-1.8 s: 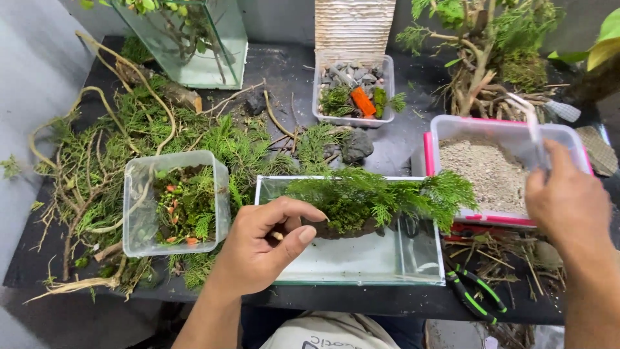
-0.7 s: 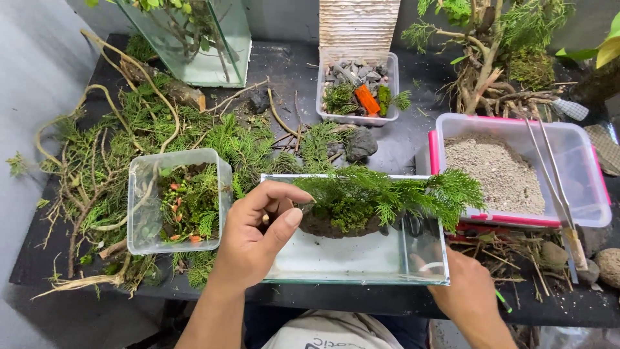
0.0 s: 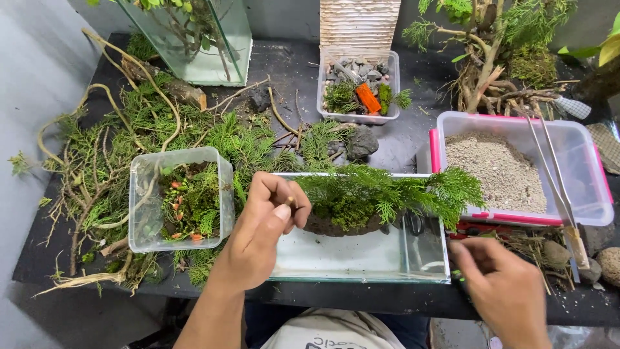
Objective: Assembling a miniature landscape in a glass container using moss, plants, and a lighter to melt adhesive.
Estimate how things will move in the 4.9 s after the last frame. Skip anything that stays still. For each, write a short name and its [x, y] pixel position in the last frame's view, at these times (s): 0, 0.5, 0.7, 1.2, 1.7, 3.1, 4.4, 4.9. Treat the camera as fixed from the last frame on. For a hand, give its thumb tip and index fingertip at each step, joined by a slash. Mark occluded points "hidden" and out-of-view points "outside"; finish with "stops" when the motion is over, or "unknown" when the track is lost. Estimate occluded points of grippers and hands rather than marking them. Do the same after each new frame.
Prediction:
short brown twig: [290, 203] [301, 210] [311, 211] [295, 245] hidden hidden hidden hidden
left hand: [282, 210]/[288, 208] [307, 215]/[311, 209] [312, 216]/[309, 211] [260, 192]/[255, 197] [265, 192]/[255, 201] [291, 201]/[280, 197] [299, 205]/[290, 202] [300, 205]/[288, 201]
right hand: [452, 252]/[455, 247] [345, 236]/[348, 210] [318, 216]/[331, 208] [302, 245]/[321, 242] [300, 247]/[307, 247] [304, 246]/[310, 246] [304, 251]/[309, 252] [305, 250]/[311, 255]

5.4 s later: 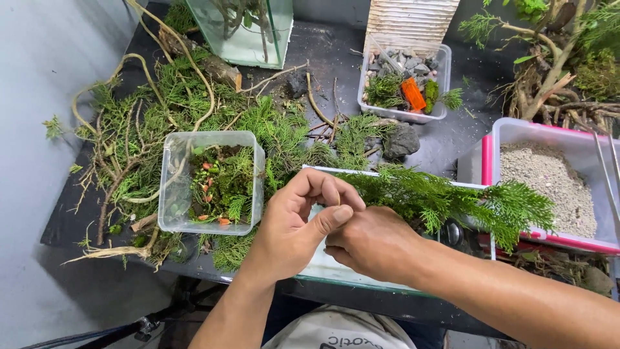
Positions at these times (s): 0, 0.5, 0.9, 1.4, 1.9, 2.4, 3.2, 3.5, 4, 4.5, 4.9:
short brown twig: hidden [351, 224] [347, 192] [321, 190] [336, 196] [319, 191] [304, 161] [300, 165] [298, 160] [349, 198] [357, 212]
orange lighter: [413, 95] [413, 95] [413, 95] [413, 95] [413, 95] [419, 82] [388, 38] [394, 17] outside [463, 211] [451, 216]
translucent hot glue stick: [391, 64] [391, 64] [391, 64] [391, 64] [391, 64] [391, 64] [373, 51] [382, 37] outside [388, 204] [383, 190]
left hand: [347, 208]/[336, 206] [315, 187]/[329, 188] [348, 212]/[353, 184] [320, 199]/[327, 186] [336, 208]/[327, 198] [322, 191]/[319, 189] [288, 168]/[303, 184] [289, 171]/[308, 182] [299, 173]/[313, 184] [344, 202]/[367, 214] [356, 220]/[371, 230]
right hand: [332, 248]/[341, 251] [380, 222]/[370, 218] [388, 189]/[370, 188] [478, 74]/[468, 74] [409, 87]/[431, 94] [414, 87]/[425, 85] [380, 54]/[397, 55] [384, 34]/[392, 40] outside/[496, 3] [398, 203]/[386, 209] [415, 213]/[406, 190]

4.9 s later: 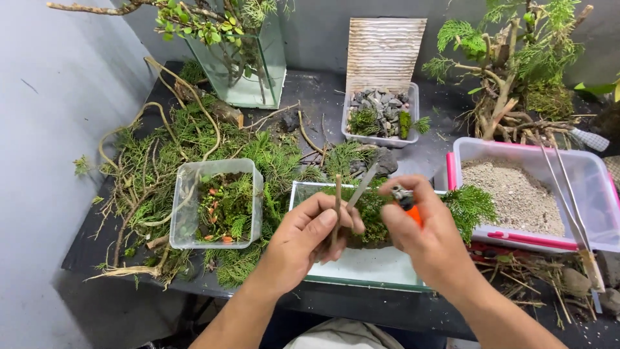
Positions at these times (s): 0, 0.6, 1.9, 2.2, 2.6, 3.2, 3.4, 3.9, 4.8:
short brown twig: [336, 208] [342, 235] [350, 245] [349, 246] [349, 247] [347, 244] [348, 244] [350, 248] [351, 253]
orange lighter: [409, 207] [422, 241] [416, 249] stops
translucent hot glue stick: [357, 192] [371, 235] [377, 243] stops
left hand: [335, 214]/[349, 223] [333, 241]/[345, 254] [345, 250]/[352, 269] [343, 250]/[350, 264] [344, 250]/[353, 265] [343, 248]/[355, 261] [343, 248]/[354, 262] [347, 251]/[352, 267] [351, 258]/[356, 267]
right hand: [385, 210]/[379, 194] [418, 216]/[407, 256] [414, 223]/[404, 260] [412, 223]/[405, 260] [413, 223]/[405, 260] [412, 223]/[405, 256] [413, 222]/[405, 258] [413, 222]/[409, 262] [416, 223]/[403, 249]

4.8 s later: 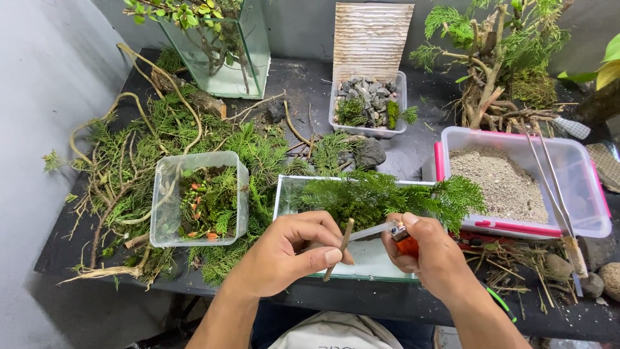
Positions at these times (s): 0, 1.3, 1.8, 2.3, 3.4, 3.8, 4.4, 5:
short brown twig: [340, 248] [332, 234] [335, 235] [336, 236] [342, 251] [343, 249] [337, 239] [334, 238]
orange lighter: [405, 242] [402, 242] [402, 243] [403, 242] [403, 242] [402, 243] [400, 243] [400, 230]
left hand: [340, 254]/[345, 262] [329, 239]/[328, 253] [330, 240]/[330, 256] [331, 241]/[337, 256] [340, 256]/[345, 267] [339, 254]/[340, 269] [331, 245]/[332, 259] [327, 243]/[339, 253]
right hand: [405, 215]/[392, 242] [399, 217]/[399, 256] [398, 219]/[394, 250] [399, 216]/[396, 256] [399, 217]/[393, 251] [400, 217]/[391, 254] [398, 219]/[391, 255] [362, 229]/[353, 225]

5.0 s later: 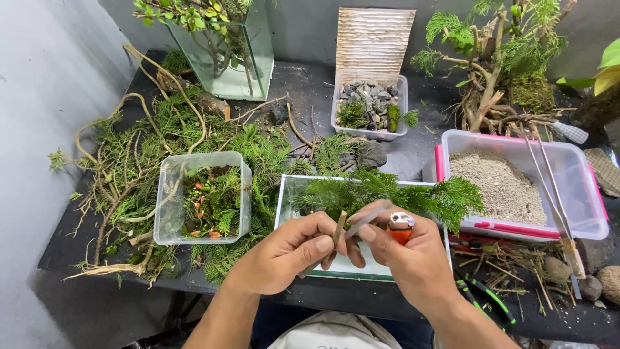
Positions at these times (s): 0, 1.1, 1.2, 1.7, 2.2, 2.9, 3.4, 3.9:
short brown twig: [336, 236] [343, 230] [343, 230] [345, 227] [341, 222] [337, 215] stops
orange lighter: [400, 229] [436, 229] [436, 229] [437, 232] [434, 231] [428, 229] stops
translucent hot glue stick: [363, 222] [385, 225] [385, 225] [386, 216] [385, 213] [382, 211] stops
left hand: [329, 240]/[341, 250] [335, 234]/[342, 238] [335, 233]/[341, 237] [333, 231]/[345, 242] [328, 227]/[342, 238] [324, 226]/[334, 224] [321, 223]/[330, 228] [320, 222]/[332, 231]
right hand: [363, 227]/[354, 224] [401, 231]/[388, 228] [398, 231]/[388, 228] [397, 228]/[388, 215] [395, 222]/[383, 211] [389, 221]/[382, 207] stops

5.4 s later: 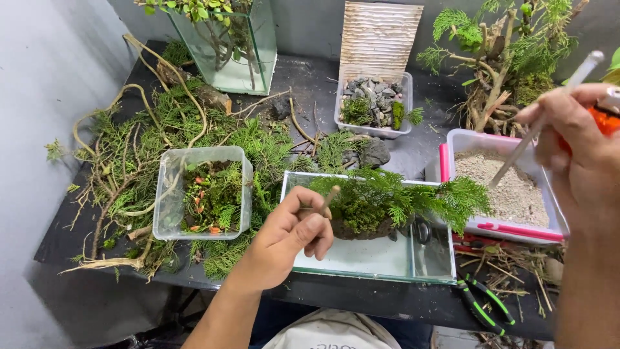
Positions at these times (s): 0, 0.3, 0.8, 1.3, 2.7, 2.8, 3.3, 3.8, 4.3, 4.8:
short brown twig: [326, 202] [311, 205] [313, 208] [305, 195] [322, 204] [322, 204] [345, 204] [307, 225] [320, 229] [316, 229]
orange lighter: [601, 118] [603, 49] [434, 40] [380, 67] [499, 158] [506, 172] [470, 260] [465, 248] hidden hidden
translucent hot glue stick: [544, 118] [541, 61] [413, 62] [370, 75] [337, 91] stops
left hand: [319, 221]/[322, 222] [306, 213]/[317, 212] [307, 214]/[318, 213] [305, 206]/[309, 205] [323, 224]/[325, 213] [322, 226]/[324, 213] [327, 225]/[321, 214] [298, 230]/[308, 227] [319, 243]/[334, 187] [318, 243]/[311, 174]
right hand: [552, 96]/[544, 117] [558, 34]/[549, 43] [408, 47]/[412, 58] [372, 77]/[387, 83] [503, 166]/[514, 183] [509, 182]/[523, 203] [460, 269]/[466, 250] [504, 274]/[502, 252] [326, 236]/[333, 222] [325, 230]/[326, 221]

